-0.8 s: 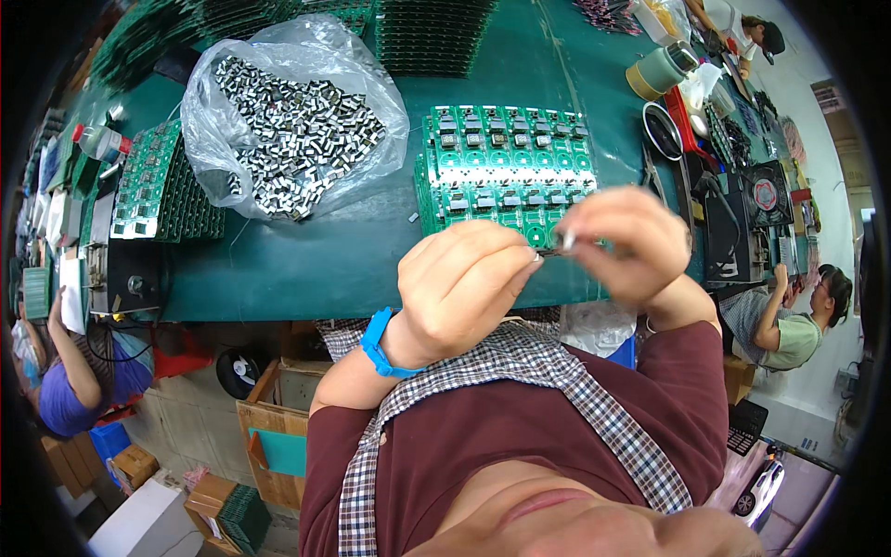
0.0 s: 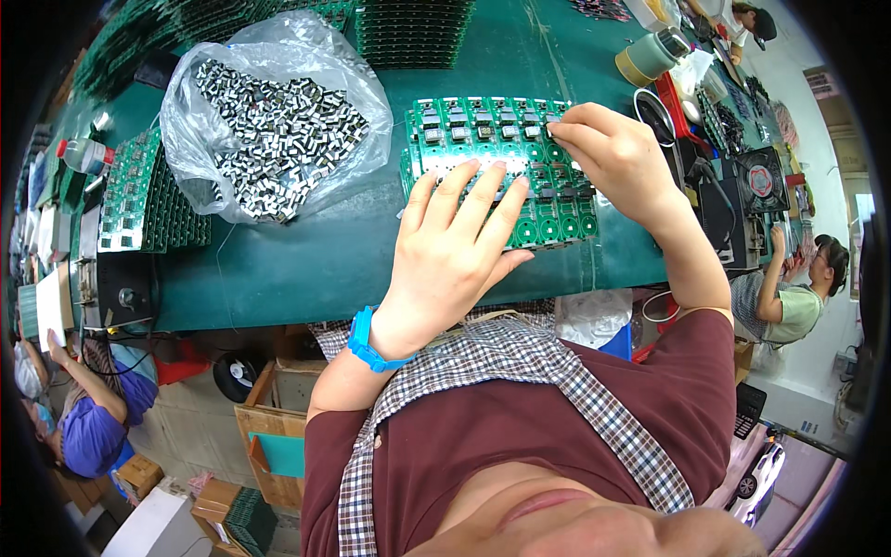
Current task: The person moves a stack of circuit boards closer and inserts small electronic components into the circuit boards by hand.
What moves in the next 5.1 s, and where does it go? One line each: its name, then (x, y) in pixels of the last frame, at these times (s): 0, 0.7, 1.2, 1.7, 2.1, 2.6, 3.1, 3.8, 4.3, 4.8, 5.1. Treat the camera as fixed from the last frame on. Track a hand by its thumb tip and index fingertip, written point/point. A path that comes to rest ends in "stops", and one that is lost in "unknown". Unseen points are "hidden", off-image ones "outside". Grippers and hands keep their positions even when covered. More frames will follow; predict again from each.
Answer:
small black and silver component: hidden hidden hidden hidden hidden hidden hidden (392, 188) (521, 270) (505, 209) (508, 225)
left hand: (517, 253)/(520, 186) (519, 255)/(519, 185) (521, 250)/(515, 184) (520, 251)/(519, 181) (524, 257)/(520, 186) (324, 173)/(314, 161) (311, 173)/(307, 168) (373, 174)/(378, 163) (497, 258)/(494, 230) (488, 211)/(482, 192) (489, 222)/(481, 212)
right hand: (569, 140)/(560, 125) (560, 130)/(543, 121) (539, 139)/(533, 123) (548, 129)/(544, 117) (554, 132)/(547, 120) (581, 136)/(574, 126) (576, 171)/(578, 162) (554, 213)/(553, 193) (514, 265)/(523, 243) (507, 211)/(502, 182) (506, 230)/(507, 201)

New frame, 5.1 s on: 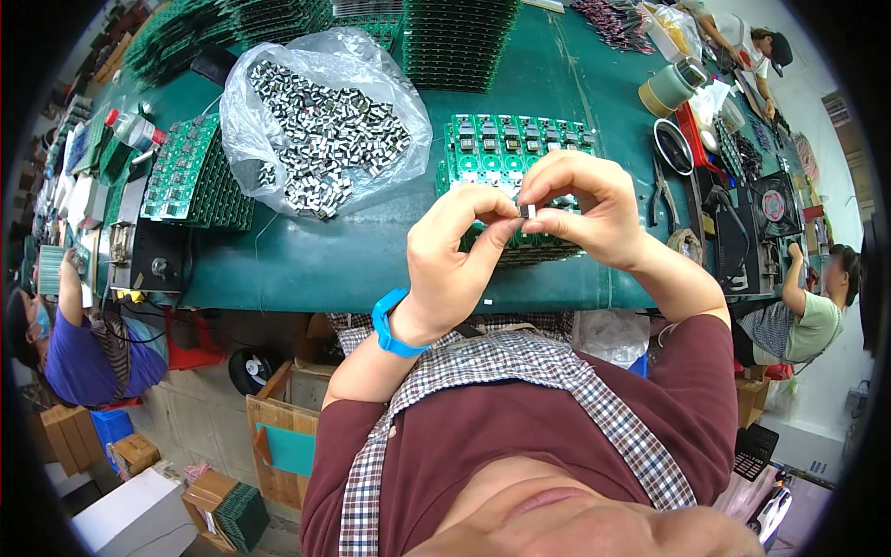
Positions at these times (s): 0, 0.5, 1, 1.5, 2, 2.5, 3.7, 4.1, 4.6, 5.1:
small black and silver component: (528, 212) (533, 224) (557, 250) (600, 144) (589, 147) stops
small black and silver component: hidden hidden hidden hidden hidden hidden (420, 224) (481, 275) (486, 278) (504, 312)
left hand: (513, 218)/(507, 208) (517, 225)/(509, 220) (541, 253)/(545, 236) (523, 235)/(527, 198) (531, 252)/(531, 183) (425, 229)/(434, 219) (417, 231)/(422, 212) (469, 281)/(470, 259) (475, 284)/(472, 271) (492, 316)/(483, 306)
right hand: (527, 227)/(530, 201) (530, 235)/(529, 208) (549, 261)/(561, 240) (612, 152)/(613, 138) (598, 155)/(598, 145) (637, 165)/(633, 142) (508, 296)/(520, 254) (479, 291)/(490, 265) (486, 287)/(493, 269) (493, 324)/(502, 298)

